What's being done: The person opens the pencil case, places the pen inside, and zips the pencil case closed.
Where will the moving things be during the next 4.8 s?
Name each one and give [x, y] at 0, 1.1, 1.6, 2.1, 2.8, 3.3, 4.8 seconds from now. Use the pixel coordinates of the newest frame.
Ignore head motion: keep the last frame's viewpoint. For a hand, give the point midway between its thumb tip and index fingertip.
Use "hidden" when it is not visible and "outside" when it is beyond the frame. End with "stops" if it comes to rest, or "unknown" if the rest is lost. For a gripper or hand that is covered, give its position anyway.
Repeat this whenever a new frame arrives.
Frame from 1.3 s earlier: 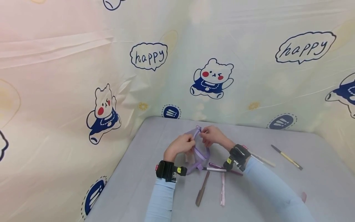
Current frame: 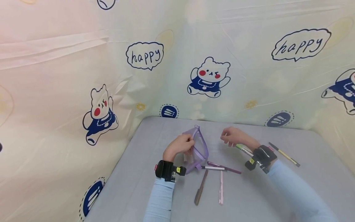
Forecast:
beige pen: [259, 157] [259, 157] [259, 157] [260, 157] [259, 156] [251, 154] [228, 146]
right hand: [216, 139] [237, 145] [244, 150] [243, 151] [242, 149] [236, 146] [216, 139]

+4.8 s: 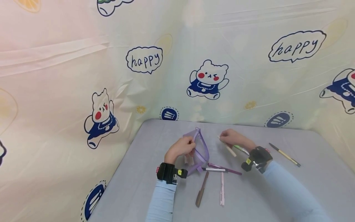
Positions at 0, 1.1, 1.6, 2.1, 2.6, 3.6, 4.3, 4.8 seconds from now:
beige pen: [227, 147] [205, 145] [202, 145] [199, 146] hidden hidden hidden hidden
right hand: [216, 140] [196, 140] [195, 138] [197, 136] [202, 136] [216, 141] [225, 143] [232, 145]

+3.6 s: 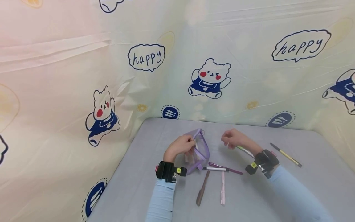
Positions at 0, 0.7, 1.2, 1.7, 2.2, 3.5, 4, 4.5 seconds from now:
white pen with green cap: [247, 152] [247, 152] [247, 152] [249, 154] [249, 155] [239, 148] [231, 147] [228, 151]
right hand: [217, 140] [226, 142] [234, 145] [237, 150] [237, 150] [228, 141] [221, 141] [218, 145]

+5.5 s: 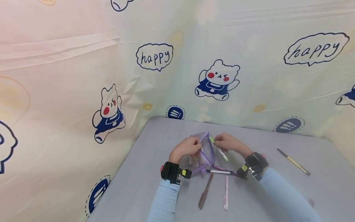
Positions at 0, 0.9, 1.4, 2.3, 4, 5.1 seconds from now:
white pen with green cap: [219, 149] [205, 148] hidden hidden hidden hidden
right hand: [209, 144] [200, 142] [205, 141] [229, 143] [274, 148] [275, 149]

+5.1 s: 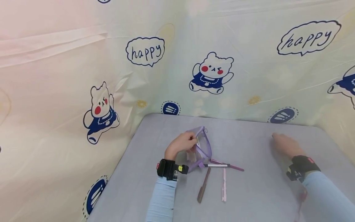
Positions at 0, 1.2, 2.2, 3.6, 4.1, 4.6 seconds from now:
yellow and black pen: hidden [253, 141] [233, 140] [210, 142] [199, 144] [200, 144]
right hand: [270, 140] [245, 137] [224, 137] [201, 139] stops

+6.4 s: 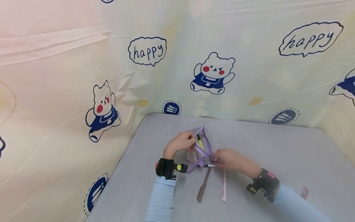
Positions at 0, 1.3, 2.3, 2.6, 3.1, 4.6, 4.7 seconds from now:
white pen with black cap: [214, 166] [218, 164] [214, 146] [208, 142] [201, 143] hidden hidden
right hand: [209, 163] [216, 165] [208, 147] [201, 143] [194, 139] [215, 161] [215, 162]

